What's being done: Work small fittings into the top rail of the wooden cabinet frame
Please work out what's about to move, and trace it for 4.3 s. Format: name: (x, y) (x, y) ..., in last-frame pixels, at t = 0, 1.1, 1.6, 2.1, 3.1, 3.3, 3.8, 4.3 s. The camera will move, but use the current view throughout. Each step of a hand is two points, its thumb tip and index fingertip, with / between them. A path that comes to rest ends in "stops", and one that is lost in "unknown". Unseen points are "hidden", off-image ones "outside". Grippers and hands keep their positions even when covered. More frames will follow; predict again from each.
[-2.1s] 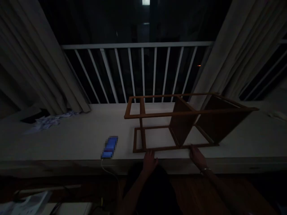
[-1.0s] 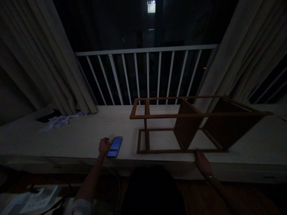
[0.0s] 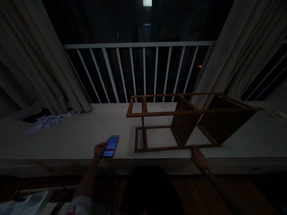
small metal screw: hidden hidden hidden hidden hidden (107, 120) (140, 110) (142, 109)

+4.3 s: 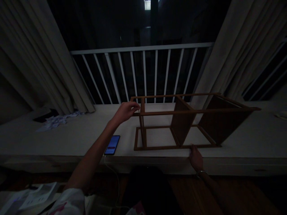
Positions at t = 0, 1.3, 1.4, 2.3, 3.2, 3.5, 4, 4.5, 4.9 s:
left hand: (139, 109)/(141, 109) (135, 117)/(143, 112) (135, 118)/(143, 112) (137, 115)/(142, 111) stops
right hand: (193, 154)/(192, 145) (193, 154)/(192, 146) (193, 154)/(192, 146) (168, 159)/(166, 151) (152, 115)/(149, 108) (150, 115)/(146, 108) stops

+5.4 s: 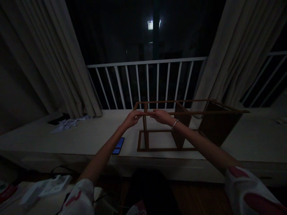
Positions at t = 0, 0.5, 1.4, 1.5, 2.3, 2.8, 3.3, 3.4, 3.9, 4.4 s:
right hand: (152, 117)/(148, 112) (152, 118)/(148, 113) (150, 114)/(150, 115) (148, 112)/(149, 114) (144, 113)/(145, 113) stops

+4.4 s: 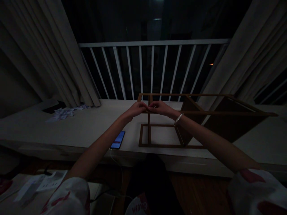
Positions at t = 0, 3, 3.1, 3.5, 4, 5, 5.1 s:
small metal hex key: hidden hidden (104, 96) (143, 104) (143, 109) (150, 99) (150, 99)

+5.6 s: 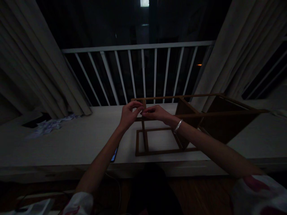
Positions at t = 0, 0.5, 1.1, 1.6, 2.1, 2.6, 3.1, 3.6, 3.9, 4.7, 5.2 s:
small metal hex key: (143, 108) (142, 109) (142, 109) (143, 108) (143, 111) (141, 113) (141, 114) (143, 115) (143, 115) (141, 114) (144, 112)
left hand: (143, 108)/(143, 106) (142, 109)/(142, 107) (142, 109)/(142, 106) (143, 110)/(143, 109) (142, 121)/(142, 116) (142, 121)/(142, 118) (142, 122)/(141, 119) (142, 122)/(141, 119) (141, 121)/(141, 119) (142, 119)/(142, 116) (141, 118)/(141, 117)
right hand: (144, 115)/(142, 114) (143, 115)/(142, 115) (143, 115)/(141, 115) (146, 109)/(145, 110) (146, 111)/(143, 111) (145, 111)/(140, 111) (144, 113)/(142, 112) (145, 115)/(142, 114) stops

